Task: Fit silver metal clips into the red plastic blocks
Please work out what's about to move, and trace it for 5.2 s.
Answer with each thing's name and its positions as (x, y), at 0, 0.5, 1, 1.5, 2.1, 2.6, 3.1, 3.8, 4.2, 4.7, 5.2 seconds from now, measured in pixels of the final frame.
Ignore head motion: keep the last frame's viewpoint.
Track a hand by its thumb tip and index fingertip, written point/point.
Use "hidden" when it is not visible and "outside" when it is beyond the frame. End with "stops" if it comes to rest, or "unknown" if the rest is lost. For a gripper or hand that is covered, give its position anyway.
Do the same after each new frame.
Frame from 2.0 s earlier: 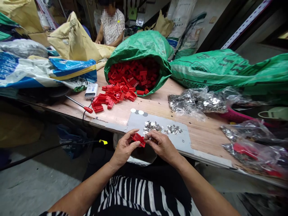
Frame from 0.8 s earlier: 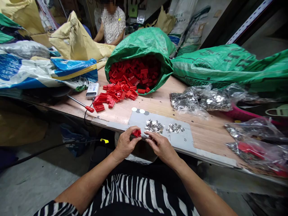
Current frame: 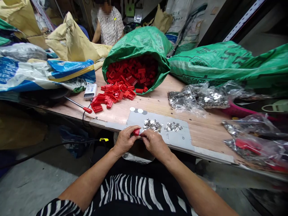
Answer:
red plastic block: (136, 132) (134, 135) (142, 143) (147, 149) hidden hidden hidden hidden hidden hidden hidden
red plastic block: (97, 109) (97, 109) (97, 109) (97, 109) (97, 109) (96, 108) (110, 127) (143, 157) (149, 140) (146, 126) (136, 121)
small yellow-handled screwdriver: (141, 136) (147, 138) (151, 144) (155, 146) (137, 134) (127, 131) (118, 128) (163, 145) (172, 128) stops
left hand: (139, 136)/(142, 128) (140, 137)/(136, 129) (140, 137)/(142, 138) (144, 142)/(145, 144) (139, 145)/(137, 140) (127, 148)/(129, 144) (120, 139)/(128, 141) (141, 153)/(144, 152) (147, 137)/(146, 135) (147, 125)/(143, 122) (138, 126)/(138, 119)
right hand: (143, 137)/(140, 137) (150, 139)/(146, 136) (150, 147)/(145, 137) (155, 144)/(148, 146) (138, 135)/(134, 134) (100, 113)/(98, 105) (117, 129)/(114, 128) (161, 146)/(159, 142) (171, 130)/(168, 127) (168, 128)/(168, 127) (165, 127)/(165, 127)

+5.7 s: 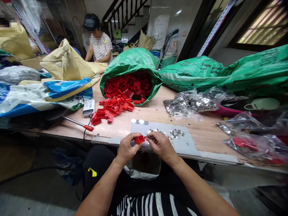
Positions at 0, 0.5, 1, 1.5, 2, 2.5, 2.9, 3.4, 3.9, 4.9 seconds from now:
red plastic block: (140, 140) (139, 141) (136, 137) (136, 137) (139, 138) (142, 140) (142, 142) (146, 146) (134, 134) (135, 135)
small yellow-handled screwdriver: (151, 139) (150, 140) (152, 137) (152, 140) (150, 142) (150, 139) (150, 138) (153, 143) (172, 135) (150, 137)
left hand: (142, 143)/(142, 136) (143, 144)/(142, 136) (138, 141)/(138, 133) (138, 141)/(138, 131) (140, 144)/(141, 134) (143, 146)/(142, 137) (145, 146)/(145, 139) (147, 152)/(146, 143) (135, 136)/(132, 126) (137, 138)/(135, 127)
right hand: (148, 138)/(147, 139) (146, 139)/(144, 142) (151, 139)/(147, 135) (153, 140)/(148, 139) (148, 143)/(145, 142) (146, 141)/(149, 141) (145, 142)/(149, 140) (150, 148)/(151, 146) (165, 134)/(165, 136) (150, 139)/(149, 140)

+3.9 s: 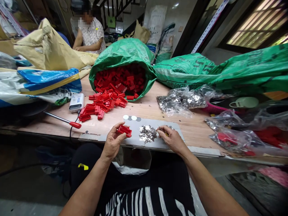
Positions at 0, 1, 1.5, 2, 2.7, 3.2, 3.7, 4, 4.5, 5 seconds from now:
red plastic block: (125, 131) (127, 132) (127, 133) (128, 133) (128, 135) (129, 138) (129, 139) (127, 137) (133, 143) (135, 147)
small yellow-handled screwdriver: (163, 131) (142, 133) (144, 132) (141, 136) (140, 137) (136, 142) (135, 142) (138, 139) (139, 146) (142, 144)
left hand: (126, 133)/(124, 123) (128, 135)/(126, 123) (128, 134)/(126, 123) (128, 135)/(128, 124) (132, 141)/(130, 130) (133, 144)/(135, 133) (133, 143)/(134, 136) (134, 141)/(131, 133) (129, 136)/(133, 137) (131, 140)/(132, 144)
right hand: (157, 130)/(157, 132) (142, 135)/(141, 136) (139, 134)/(138, 136) (135, 136)/(134, 139) (141, 140)/(135, 136) (139, 143)/(135, 143) (136, 142)/(134, 143) (140, 142)/(135, 140) (139, 146)/(134, 137) (142, 143)/(136, 146)

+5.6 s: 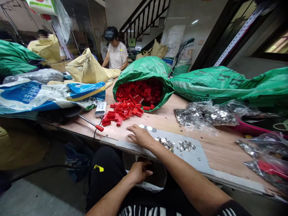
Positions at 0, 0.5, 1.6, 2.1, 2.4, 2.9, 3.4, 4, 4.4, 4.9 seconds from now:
red plastic block: (119, 122) (122, 122) (137, 156) (151, 170) (149, 167) (148, 166) (148, 164) (150, 156) (152, 155) (153, 156)
small yellow-handled screwdriver: hidden hidden (142, 155) (170, 157) (167, 155) (164, 152) (168, 150) (170, 151) (164, 159) (166, 161)
left hand: (152, 174)/(153, 163) (154, 172)/(154, 164) (134, 149)/(147, 159) (149, 165)/(153, 161) (147, 163)/(150, 158) (147, 164)/(149, 156) (146, 162)/(148, 155) (150, 156)/(148, 144) (152, 155)/(151, 143) (153, 156)/(152, 143)
right hand: (129, 135)/(126, 129) (124, 126)/(122, 123) (144, 158)/(138, 157) (169, 158)/(167, 157) (166, 155)/(163, 154) (163, 154)/(160, 152) (165, 149)/(163, 151) (164, 150)/(162, 149) (160, 159)/(157, 160) (160, 160)/(159, 162)

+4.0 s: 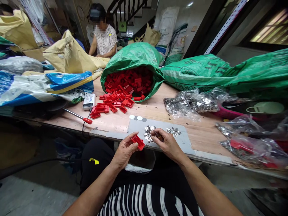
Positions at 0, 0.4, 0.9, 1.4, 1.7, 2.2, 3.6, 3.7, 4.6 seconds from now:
red plastic block: (138, 143) (140, 141) (141, 143) (142, 144) (143, 145) (147, 148) (138, 141) (137, 140) (139, 132)
small yellow-handled screwdriver: (158, 137) (151, 144) (153, 146) (153, 147) (154, 147) (158, 148) (172, 136) (174, 137) (165, 140)
left hand: (138, 143)/(138, 132) (141, 142)/(140, 132) (141, 143)/(141, 131) (143, 144)/(143, 134) (144, 146)/(144, 135) (149, 153)/(148, 142) (142, 145)/(138, 137) (141, 144)/(138, 136) (141, 134)/(140, 126)
right hand: (152, 137)/(151, 135) (147, 144)/(145, 146) (148, 145)/(147, 147) (148, 148)/(146, 150) (149, 150)/(148, 147) (148, 151)/(153, 151) (167, 135)/(168, 136) (170, 136)/(170, 136) (159, 138)/(158, 139)

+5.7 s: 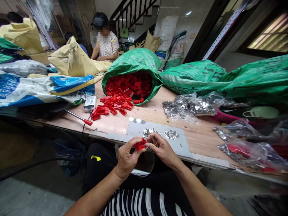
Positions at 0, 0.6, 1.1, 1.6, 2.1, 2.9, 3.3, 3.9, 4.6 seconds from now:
red plastic block: (140, 145) (142, 154) (138, 156) (129, 145) (129, 143) (133, 143) (131, 141) (132, 133) (124, 135)
small yellow-handled screwdriver: (153, 143) (152, 149) (148, 150) (142, 130) (142, 131) (144, 145) (143, 145) (152, 138) (138, 145)
left hand: (144, 149)/(142, 139) (146, 157)/(145, 148) (140, 161)/(137, 150) (130, 146)/(127, 136) (129, 142)/(127, 134) (133, 143)/(132, 133) (132, 143)/(131, 133) (136, 137)/(135, 126) (127, 135)/(124, 127)
right hand: (146, 143)/(148, 142) (146, 152)/(149, 149) (144, 158)/(146, 153) (142, 131)/(140, 131) (140, 131)/(138, 132) (138, 146)/(138, 147) (138, 146)/(137, 145) (148, 137)/(147, 138) (138, 144)/(135, 142)

